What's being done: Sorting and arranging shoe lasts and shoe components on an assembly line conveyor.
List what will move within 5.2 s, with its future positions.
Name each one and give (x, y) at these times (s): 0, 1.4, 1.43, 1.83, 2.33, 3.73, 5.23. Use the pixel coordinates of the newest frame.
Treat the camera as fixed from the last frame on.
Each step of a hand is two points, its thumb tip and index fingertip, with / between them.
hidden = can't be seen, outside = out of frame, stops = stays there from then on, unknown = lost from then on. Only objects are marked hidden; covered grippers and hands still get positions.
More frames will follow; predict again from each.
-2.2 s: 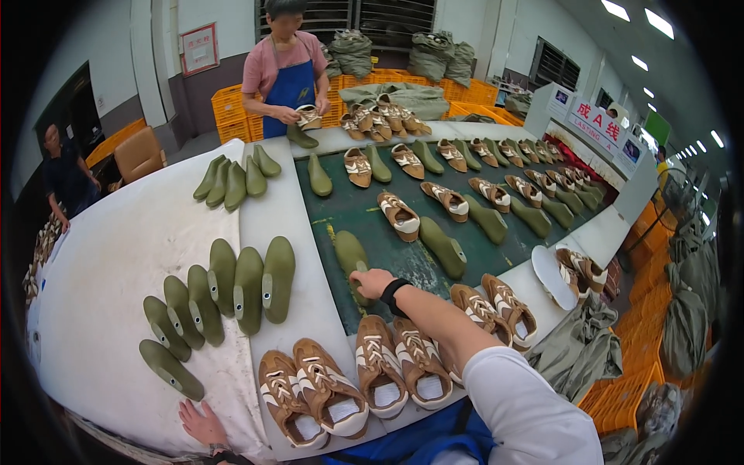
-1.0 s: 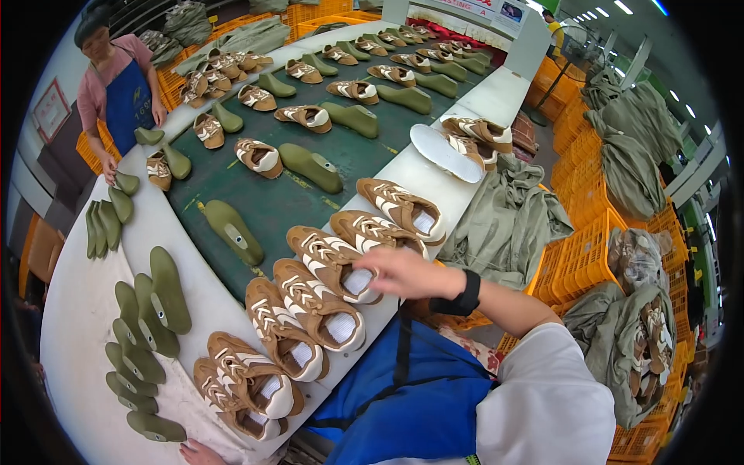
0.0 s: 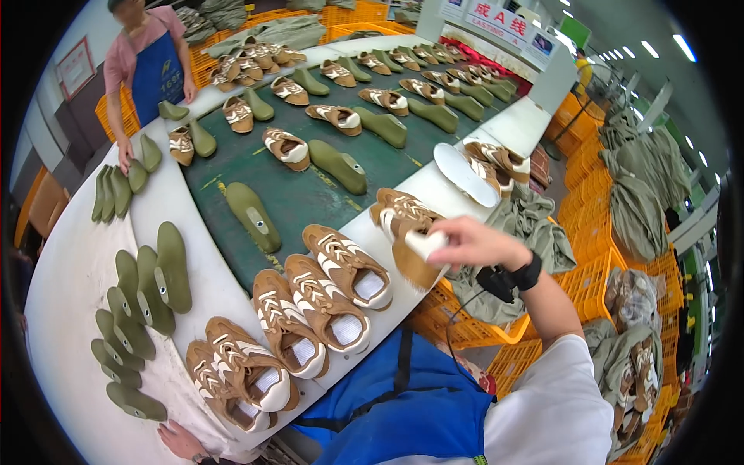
brown and white sneaker upper: (409, 244) (213, 192) stops
brown and white sneaker upper: (409, 206) (409, 206) (409, 206) (421, 224) (383, 213) (345, 263) (345, 263)
right hand: (437, 257)/(431, 249) (266, 145)/(253, 143) (272, 142)/(261, 140) (448, 251)/(442, 236) (397, 261)/(402, 247) (435, 238)/(436, 225) (429, 240)/(432, 227)

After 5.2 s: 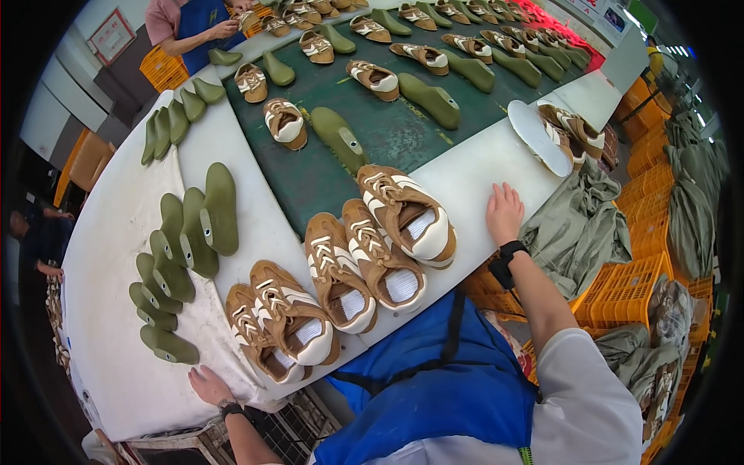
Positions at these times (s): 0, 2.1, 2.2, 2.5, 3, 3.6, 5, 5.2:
green shoe last: (170, 345) (170, 345) (170, 345) (170, 345) (171, 350) (215, 397) (279, 172) (278, 173)
left hand: (201, 368)/(192, 370) (206, 368)/(195, 370) (206, 368)/(195, 370) (202, 366)/(190, 368) (180, 354)/(161, 348) (222, 412)/(223, 402) (277, 183)/(261, 166) (274, 184)/(258, 167)

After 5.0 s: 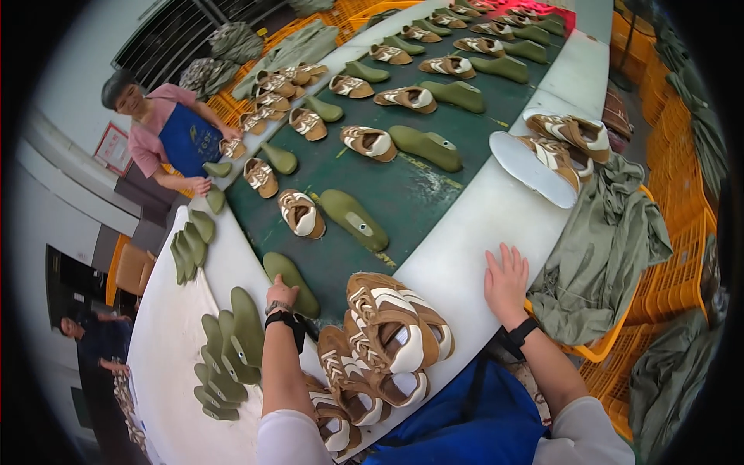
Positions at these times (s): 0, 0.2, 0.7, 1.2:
green shoe last: (291, 284) (291, 283) (290, 286) (288, 302)
left hand: (296, 288)/(278, 273) (294, 287)/(277, 274) (300, 313)/(286, 294) (337, 440)/(318, 408)
right hand: (491, 273)/(491, 255) (490, 272)/(490, 254) (485, 273)/(486, 255) (563, 192)/(576, 168)

